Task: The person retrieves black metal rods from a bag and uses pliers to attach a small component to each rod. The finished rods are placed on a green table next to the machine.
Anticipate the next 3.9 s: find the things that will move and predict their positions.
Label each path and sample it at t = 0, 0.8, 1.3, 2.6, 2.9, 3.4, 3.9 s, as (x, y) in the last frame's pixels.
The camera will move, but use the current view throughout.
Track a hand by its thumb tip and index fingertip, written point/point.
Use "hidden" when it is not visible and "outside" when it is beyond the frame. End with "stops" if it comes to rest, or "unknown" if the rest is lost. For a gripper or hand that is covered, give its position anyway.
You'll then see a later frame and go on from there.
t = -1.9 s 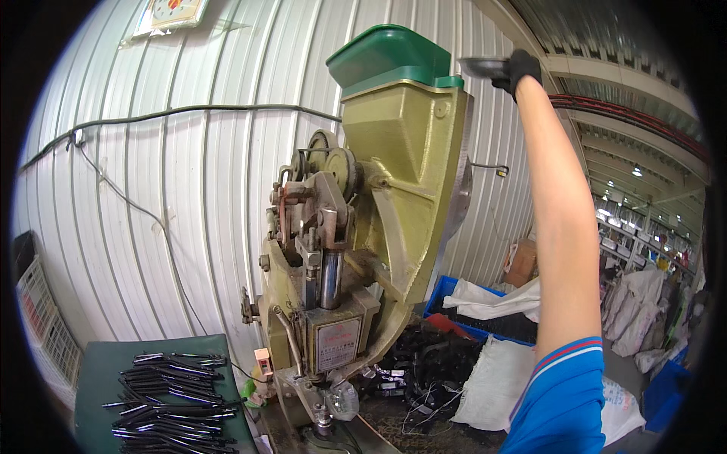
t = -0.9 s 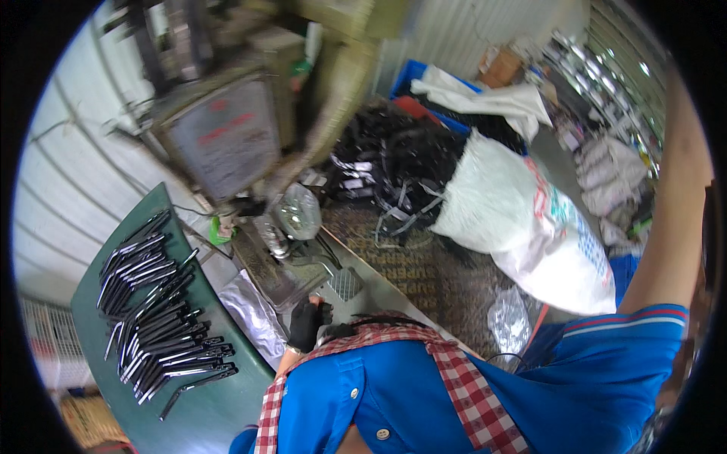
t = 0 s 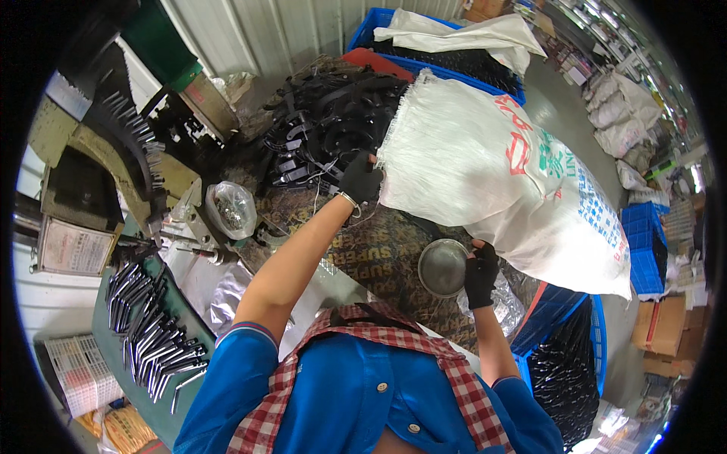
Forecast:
white woven sack with printing: (500, 182) (505, 180) (505, 180) (505, 180) (503, 180) (514, 178) (519, 181)
white tie string: (359, 213) (407, 227) (465, 170) (365, 193) (365, 193) hidden hidden
left hand: (380, 173)/(376, 159) (399, 255)/(399, 258) (378, 273)/(383, 259) (336, 224)/(334, 218) (390, 165)/(368, 144) (435, 225)/(432, 219) (435, 230)/(432, 234)
right hand: (471, 258)/(474, 244) (421, 188)/(419, 201) (517, 167)/(520, 183) (539, 116)/(537, 107) (414, 146)/(394, 132) (442, 187)/(437, 179) (451, 212)/(447, 201)

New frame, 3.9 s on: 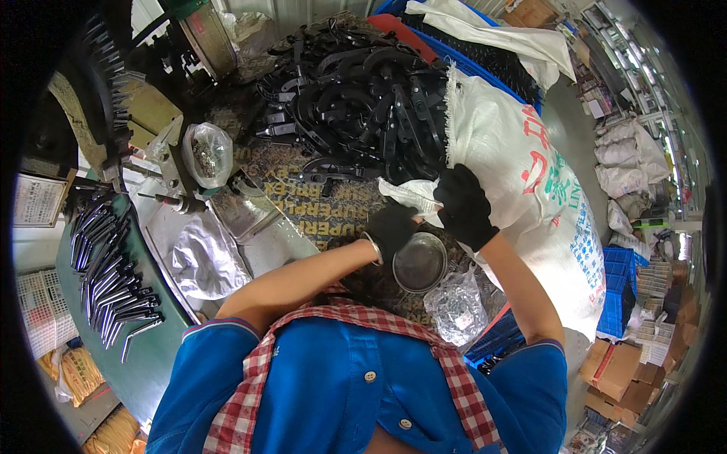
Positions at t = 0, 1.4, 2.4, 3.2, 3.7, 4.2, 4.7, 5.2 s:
white tie string: hidden hidden hidden hidden hidden (405, 249) (424, 243) (449, 238)
left hand: (418, 220)/(413, 223) (406, 191)/(415, 196) (396, 191)/(406, 187) (389, 202)/(398, 198) (405, 215)/(417, 204) (391, 205)/(396, 208) (408, 212)/(404, 202) (409, 220)/(415, 212)
right hand: (440, 208)/(440, 196) (416, 219)/(424, 212) (434, 189)/(423, 187) (413, 213)/(436, 208) (408, 189)/(421, 190) (440, 199)/(434, 191) (448, 252)/(450, 243) (436, 250)/(442, 235)

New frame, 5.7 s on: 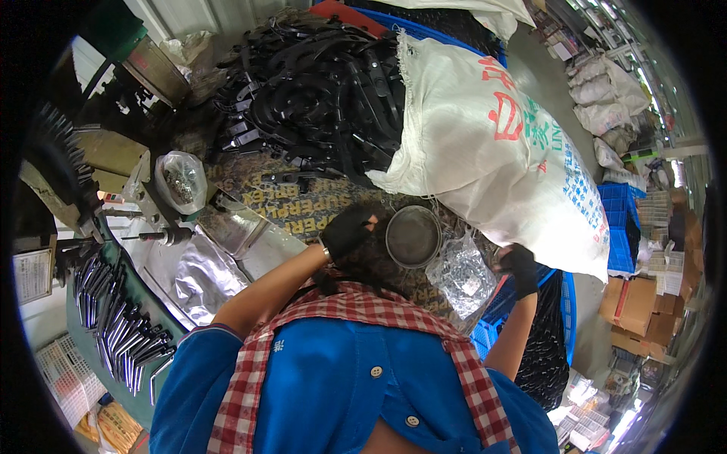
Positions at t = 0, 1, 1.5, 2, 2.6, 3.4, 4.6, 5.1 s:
bent black metal rod: (158, 369) (158, 369) (158, 368) (138, 346) (118, 333) (95, 297) (101, 304) (110, 311)
curved black bracket: hidden hidden (301, 114) (205, 237) (192, 231) (167, 189) (146, 212) (145, 195)
left hand: (371, 230)/(373, 222) (200, 327)/(192, 323) (172, 360)/(166, 354) (162, 319)/(157, 305) (153, 301)/(145, 307) (128, 259)/(124, 259) (142, 263)/(133, 256) (143, 257)/(136, 237)
right hand: (508, 252)/(503, 253) (407, 71)/(425, 68) (272, 134)/(269, 134) (198, 263)/(193, 246) (185, 266)/(184, 241) (153, 228)/(161, 200) (204, 191)/(203, 172) (203, 185)/(209, 167)

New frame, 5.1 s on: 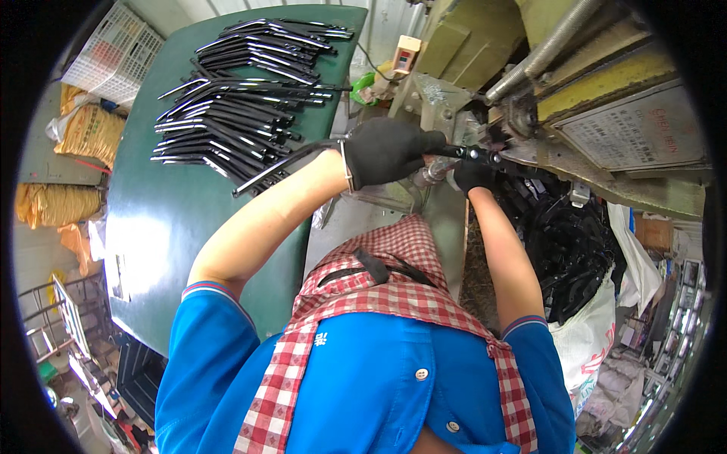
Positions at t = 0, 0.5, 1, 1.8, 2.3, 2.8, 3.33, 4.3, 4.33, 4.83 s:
bent black metal rod: (358, 144) (195, 239) (215, 248) stops
bent black metal rod: hidden (210, 167) (201, 172) (281, 171) (308, 189) (321, 204) (324, 209) (324, 201) (325, 199) (328, 185)
curved black bracket: (503, 163) (275, 259) (286, 265) stops
curved black bracket: hidden hidden hidden (511, 191) (506, 189) (492, 202) (491, 215) (494, 219) (494, 218) (493, 199)
left hand: (423, 164)/(438, 146) (229, 242)/(234, 235) (213, 162)/(193, 153) (257, 191)/(255, 179) (297, 197)/(285, 200) (304, 211)/(291, 214) (307, 213)/(292, 219) (306, 206)/(291, 207) (306, 204)/(291, 205) (311, 188)/(293, 194)
right hand: (451, 165)/(464, 160) (486, 155)/(486, 144) (465, 163)/(464, 159) (510, 199)/(513, 182) (500, 197)/(506, 181) (477, 209)/(473, 186) (478, 223)/(471, 199) (483, 232)/(497, 209) (484, 235)/(497, 213) (484, 211)/(492, 187)

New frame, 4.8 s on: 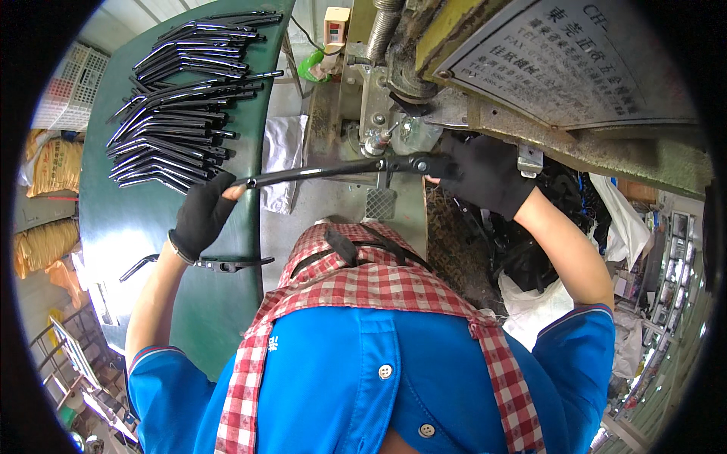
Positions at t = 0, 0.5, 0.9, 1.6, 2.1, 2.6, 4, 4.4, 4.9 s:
bent black metal rod: (257, 182) (251, 124) (253, 123) (256, 115) (261, 100) (263, 98) (228, 176) (168, 231) (165, 255)
curved black bracket: (441, 167) (445, 134) (442, 135) (447, 127) (447, 131) (443, 128) (401, 163) (254, 242) (243, 258)
left hand: (242, 188)/(229, 196) (236, 134)/(227, 136) (239, 124)/(227, 137) (290, 118)/(282, 103) (301, 111)/(289, 98) (299, 104)/(292, 87) (269, 175)/(280, 153) (189, 236)/(190, 227) (190, 202)/(184, 184)
right hand: (432, 181)/(439, 154) (438, 151)/(449, 124) (427, 157)/(432, 140) (435, 147)/(448, 130) (440, 154)/(443, 136) (433, 153)/(441, 145) (408, 130)/(410, 122) (411, 125)/(413, 123) (415, 127)/(413, 121)

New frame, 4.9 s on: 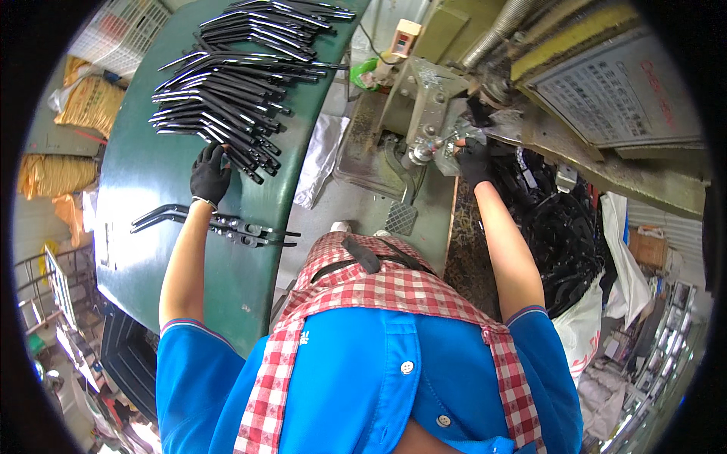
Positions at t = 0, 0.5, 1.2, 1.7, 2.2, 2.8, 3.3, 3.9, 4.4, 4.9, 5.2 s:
bent black metal rod: (204, 135) (210, 142) (213, 144) (219, 173) (237, 157) (308, 165) (322, 164) (348, 100) stops
curved black bracket: hidden hidden hidden hidden (587, 209) (470, 203) (460, 205) (481, 150) (479, 157) (485, 164) (478, 155)
left hand: (226, 166)/(224, 148) (229, 167)/(226, 147) (231, 168)/(226, 150) (230, 183)/(235, 173) (251, 161)/(262, 146) (368, 183)/(364, 164) (376, 190)/(362, 174) (408, 127)/(399, 111) (404, 133)/(400, 115) (387, 129)/(387, 110) (401, 130)/(416, 110)
right hand: (455, 150)/(455, 144) (459, 135)/(458, 131) (458, 136)/(457, 134) (505, 166)/(515, 163) (581, 189)/(582, 194) (446, 209)/(455, 186) (436, 214)/(451, 193) (453, 156)/(467, 155) (451, 157)/(469, 146) (450, 160)/(452, 157) (441, 150)/(448, 142)

